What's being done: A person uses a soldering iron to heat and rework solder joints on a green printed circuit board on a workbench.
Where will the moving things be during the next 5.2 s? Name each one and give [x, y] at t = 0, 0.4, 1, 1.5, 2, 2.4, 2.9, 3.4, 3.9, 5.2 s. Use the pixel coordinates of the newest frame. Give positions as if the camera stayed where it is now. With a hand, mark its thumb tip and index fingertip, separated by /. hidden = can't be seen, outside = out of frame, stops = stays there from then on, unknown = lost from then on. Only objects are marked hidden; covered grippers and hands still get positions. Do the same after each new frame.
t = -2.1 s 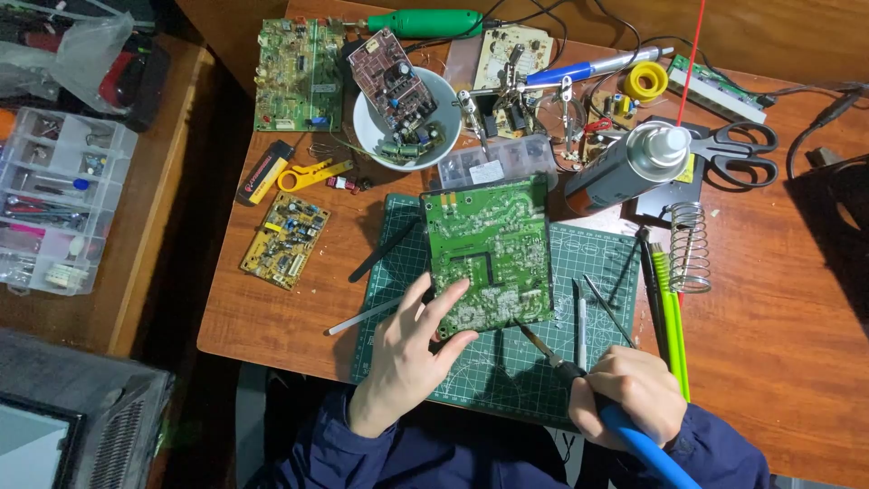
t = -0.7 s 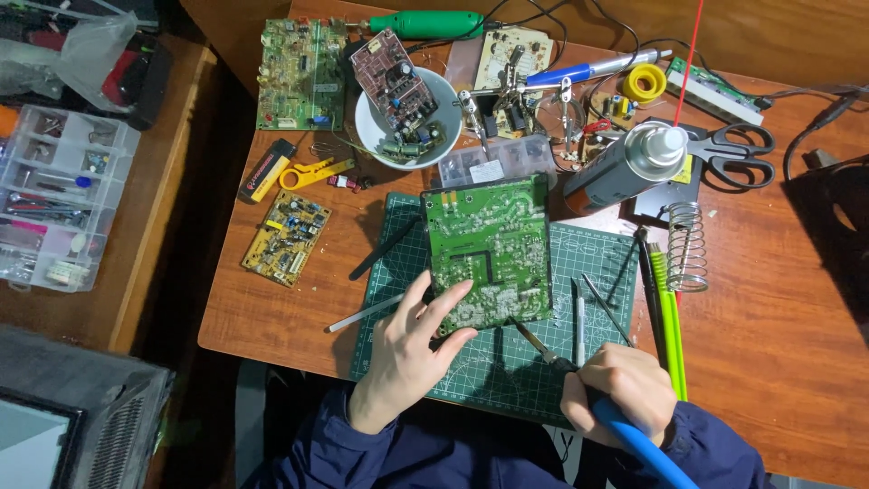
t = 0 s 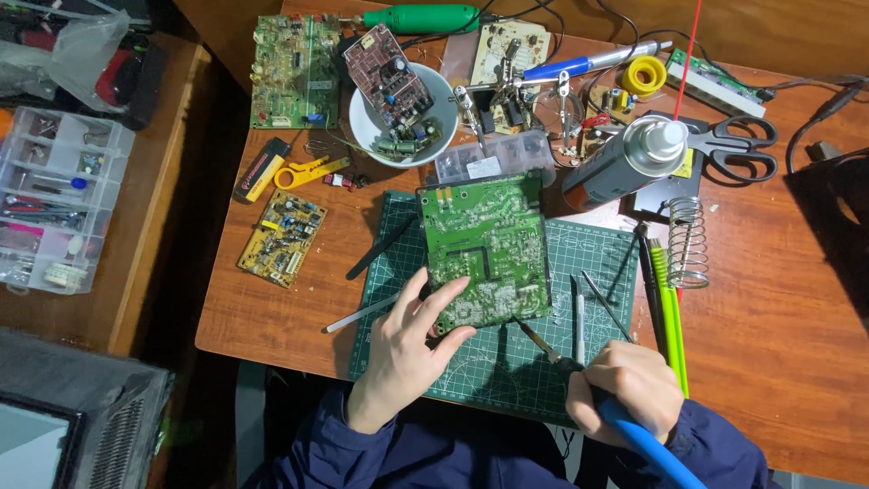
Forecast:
blue-handled soldering iron: [597, 398] [600, 398] [595, 396] [595, 398] [599, 396] [606, 396] [614, 393] [615, 396] [610, 392] [603, 391]
right hand: [574, 375]/[587, 388] [579, 371]/[591, 389] [571, 371]/[584, 387] [570, 373]/[583, 387] [578, 369]/[592, 385] [581, 364]/[591, 381] [588, 374]/[602, 386] [593, 366]/[610, 392] [588, 366]/[600, 381] [578, 357]/[589, 374]

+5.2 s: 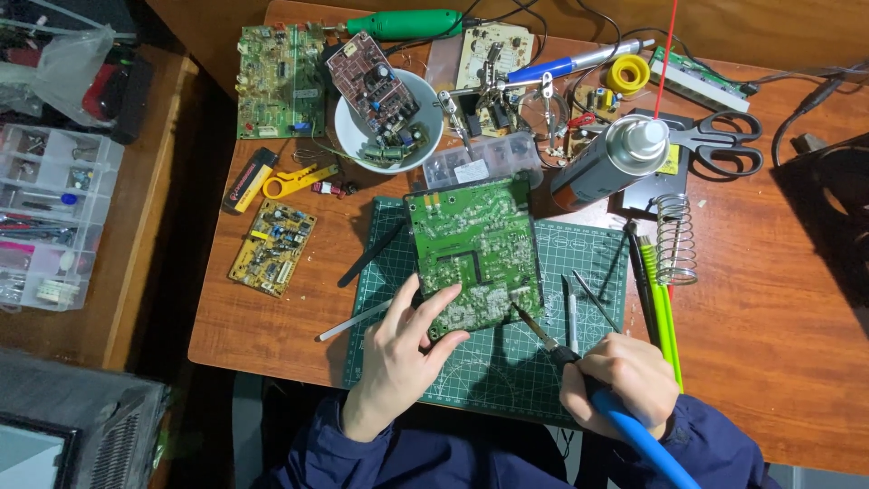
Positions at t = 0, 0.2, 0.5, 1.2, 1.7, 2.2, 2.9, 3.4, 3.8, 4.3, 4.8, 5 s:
blue-handled soldering iron: [593, 391] [598, 393] [597, 392] [608, 393] [624, 393] [612, 391] [621, 388] [616, 387] [605, 391] [599, 393] [606, 394] [607, 394]
right hand: [568, 357]/[580, 375] [575, 365]/[589, 378] [575, 362]/[591, 378] [583, 360]/[597, 381] [604, 361]/[616, 384] [586, 362]/[602, 380] [597, 353]/[614, 375] [590, 357]/[605, 373] [582, 360]/[590, 378] [577, 364]/[590, 384] stops

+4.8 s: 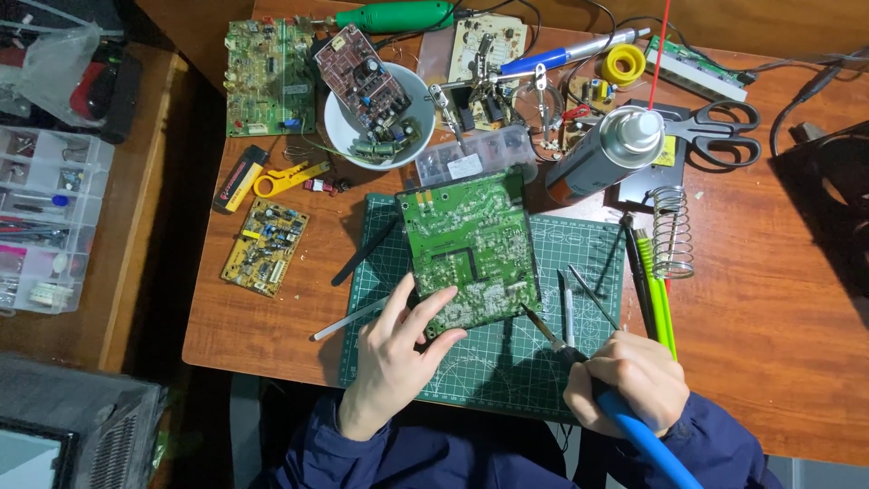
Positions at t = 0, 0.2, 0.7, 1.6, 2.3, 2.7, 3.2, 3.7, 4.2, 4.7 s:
blue-handled soldering iron: [602, 391] [603, 391] [607, 391] [624, 388] [617, 388] [614, 389] [617, 390] [608, 388] stops
right hand: [578, 356]/[591, 379] [577, 363]/[592, 379] [579, 359]/[595, 381] [600, 358]/[613, 378] [594, 352]/[609, 376] [592, 354]/[610, 379] [592, 357]/[610, 379] [582, 353]/[599, 378] stops

